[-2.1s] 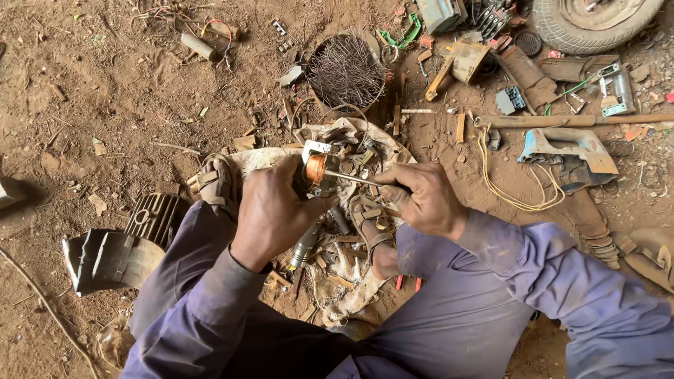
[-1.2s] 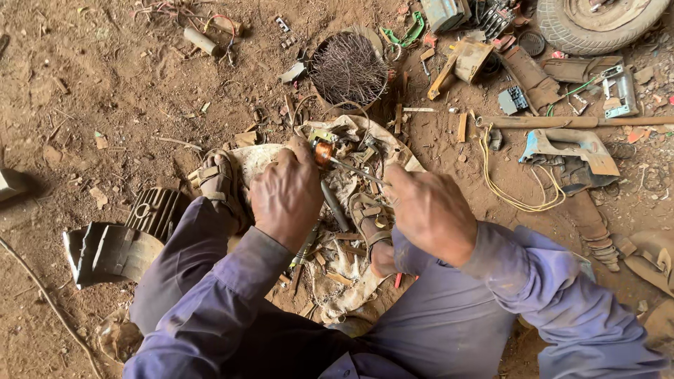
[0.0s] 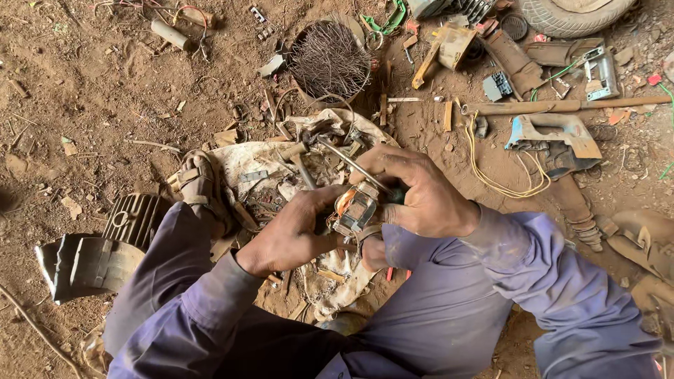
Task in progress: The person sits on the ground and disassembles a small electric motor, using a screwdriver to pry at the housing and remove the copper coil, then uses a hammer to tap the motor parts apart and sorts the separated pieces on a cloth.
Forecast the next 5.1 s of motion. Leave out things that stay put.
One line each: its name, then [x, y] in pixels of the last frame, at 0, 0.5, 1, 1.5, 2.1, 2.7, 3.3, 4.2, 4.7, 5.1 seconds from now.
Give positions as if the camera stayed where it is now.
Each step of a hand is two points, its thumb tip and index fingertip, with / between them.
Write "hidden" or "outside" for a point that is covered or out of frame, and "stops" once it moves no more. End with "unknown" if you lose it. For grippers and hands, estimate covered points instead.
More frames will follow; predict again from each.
small motor with copper coil: [355, 207] [355, 191] [350, 178] [351, 175] [349, 183] [347, 183] [347, 182] [344, 183] [348, 187] [350, 189]
green-handled screwdriver: [369, 177] [376, 163] [390, 164] [389, 162] [381, 160] [382, 161] [384, 162] [383, 163] [386, 161] [388, 161]
left hand: [342, 243]/[363, 195] [342, 225]/[356, 198] [333, 198]/[338, 176] [329, 194]/[334, 176] [349, 204]/[331, 189] [354, 213]/[326, 196] [355, 215]/[325, 188] [341, 221]/[330, 192] [343, 232]/[354, 198] [341, 238]/[358, 195]
right hand: [370, 208]/[359, 178] [363, 208]/[364, 185] [374, 173]/[367, 176] [376, 163]/[375, 177] [372, 161]/[375, 188] [368, 169]/[379, 191] [372, 171]/[366, 183] [370, 175]/[370, 185] [373, 174]/[376, 185] [372, 174]/[371, 180]

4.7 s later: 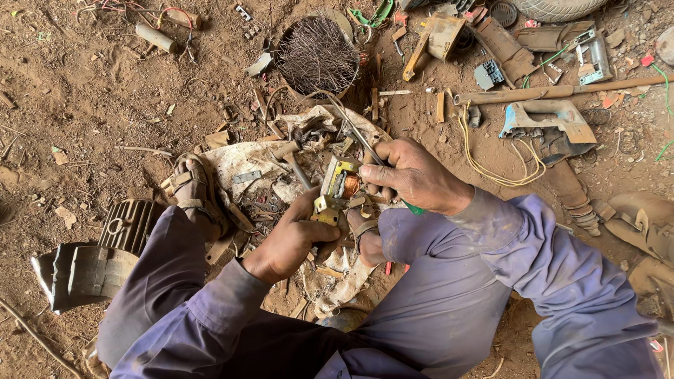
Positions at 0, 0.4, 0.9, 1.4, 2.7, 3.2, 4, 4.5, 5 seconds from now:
small motor with copper coil: [338, 185] [340, 187] [348, 188] [351, 185] [345, 195] [266, 151] [263, 154] [268, 149] [278, 166]
green-handled screwdriver: [375, 157] [377, 157] [363, 157] [358, 154] [341, 171] [364, 167] [342, 182] [337, 174] [341, 170]
left hand: [335, 230]/[345, 196] [333, 237]/[349, 193] [344, 228]/[359, 207] [341, 206]/[344, 228] [339, 209]/[334, 177] [291, 167]/[275, 145] [293, 165]/[275, 144] [306, 163]/[266, 157] [308, 180]/[298, 161]
right hand: [362, 171]/[367, 182] [361, 171]/[361, 177] [351, 219]/[343, 159] [352, 207]/[349, 165] [353, 214]/[328, 182] [380, 183]/[362, 153] [375, 207]/[347, 173] [380, 201]/[352, 170] [415, 149]/[386, 144]

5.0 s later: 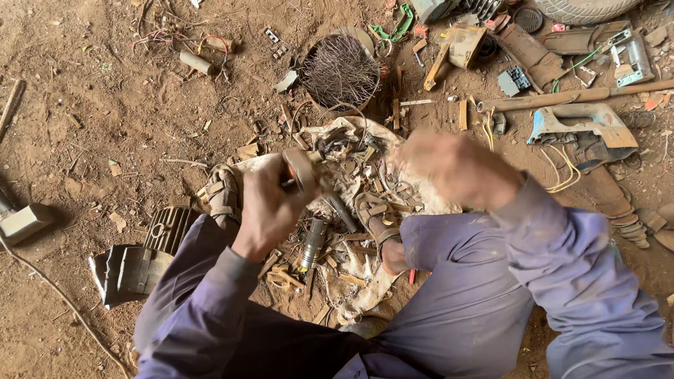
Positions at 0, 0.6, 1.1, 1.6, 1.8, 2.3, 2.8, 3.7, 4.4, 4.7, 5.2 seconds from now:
small motor with copper coil: [299, 171] [287, 158] [286, 153] [285, 149] [286, 148] [298, 163] [299, 167] [321, 172] [331, 221] [328, 243] [337, 249]
green-handled screwdriver: [356, 174] [360, 169] [359, 173] [355, 172] [367, 172] [378, 169] [378, 164] [373, 149] [367, 188] [371, 214] [395, 227]
left hand: [326, 183]/[316, 166] [314, 164]/[288, 146] [314, 157]/[281, 137] [312, 153]/[283, 142] [315, 150]/[290, 142] [320, 169]/[310, 160] [319, 179]/[307, 164] [345, 196]/[334, 150] [343, 235]/[338, 185] [315, 273]/[334, 205] [324, 283]/[342, 216]
right hand: [428, 153]/[399, 149] [406, 186]/[373, 164] [398, 193]/[374, 168] [391, 204]/[369, 169] [376, 190]/[364, 167] [430, 176]/[384, 163] [419, 175]/[375, 167] [355, 176]/[348, 166] [361, 215]/[372, 225] [366, 241]/[388, 251] [376, 252]/[396, 255]

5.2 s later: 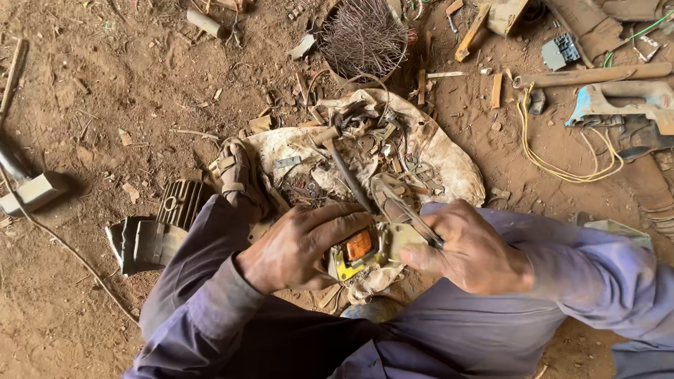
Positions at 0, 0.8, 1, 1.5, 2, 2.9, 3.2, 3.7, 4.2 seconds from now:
small motor with copper coil: [358, 249] [358, 235] [352, 214] [334, 170] [331, 172] [351, 175] [356, 190] [345, 184] [313, 173]
green-handled screwdriver: [423, 230] [406, 204] [391, 182] [383, 160] [386, 178] [410, 152] [411, 160] [411, 143] [402, 177]
left hand: [342, 283]/[365, 213] [373, 292]/[381, 209] [348, 197]/[367, 186] [314, 144]/[335, 135] [279, 142]/[303, 131] [341, 142]/[370, 134] [365, 152]/[373, 158] [346, 147]/[353, 149] [303, 135]/[318, 144]
right hand: [401, 257]/[423, 260] [398, 221]/[415, 236] [388, 202]/[405, 215] [370, 175]/[399, 200] [370, 187]/[377, 205] [395, 174]/[422, 192] [404, 178]/[426, 180] [396, 168]/[397, 176] [385, 178]/[385, 200]

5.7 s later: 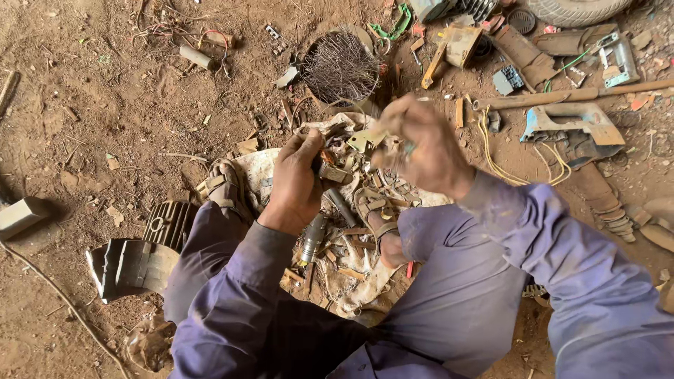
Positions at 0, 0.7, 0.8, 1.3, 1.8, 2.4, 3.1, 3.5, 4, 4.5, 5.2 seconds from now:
small motor with copper coil: [330, 171] [346, 156] [342, 157] [341, 157] [345, 157] [344, 156] [341, 156] [343, 158] [334, 160] [344, 159] [365, 186]
green-handled screwdriver: [400, 147] [393, 134] [389, 136] [386, 136] [401, 171] [398, 149] [395, 126] [394, 127] [385, 140] [403, 135] [405, 147]
left hand: [314, 130]/[326, 138] [368, 175]/[330, 136] [359, 169]/[323, 137] [360, 165]/[325, 137] [357, 168]/[332, 137] [358, 166]/[327, 151] [361, 166]/[328, 138] [361, 167]/[330, 141] [344, 178]/[321, 146] [343, 181]/[340, 139] [369, 200]/[360, 163]
right hand: [370, 158]/[371, 136] [372, 147]/[373, 145] [368, 150]/[371, 146] [366, 148]/[369, 141] [370, 153]/[375, 145] [369, 156]/[372, 144] [367, 146]/[364, 148] [369, 149]/[366, 150] [368, 159]/[363, 160] [388, 166]/[382, 166] [390, 177]/[384, 178]

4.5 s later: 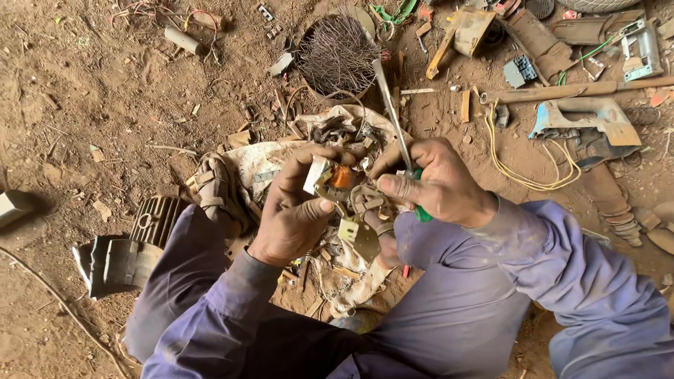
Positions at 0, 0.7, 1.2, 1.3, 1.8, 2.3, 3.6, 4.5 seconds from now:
small motor with copper coil: [334, 178] [357, 208] [363, 209] [363, 209] [303, 189] [266, 181] [277, 175] [276, 177]
green-handled screwdriver: [402, 147] [404, 163] [408, 166] [408, 166] [383, 155] [366, 169] [345, 146] [345, 146]
hammer: [342, 228] [342, 228] [342, 228] [342, 228] [342, 228] [342, 228] [282, 142] [294, 119]
left hand: [332, 204]/[330, 155] [361, 223]/[352, 185] [362, 222]/[352, 201] [362, 221]/[353, 199] [314, 194]/[302, 171] [271, 187]/[266, 181] [282, 178]/[281, 170] [284, 176]/[277, 174]
right hand: [384, 183]/[378, 181] [386, 198]/[379, 197] [384, 210]/[375, 201] [384, 210]/[378, 200] [386, 185]/[380, 175] [366, 164]/[364, 161] [296, 159]/[294, 141] [303, 139]/[301, 122]

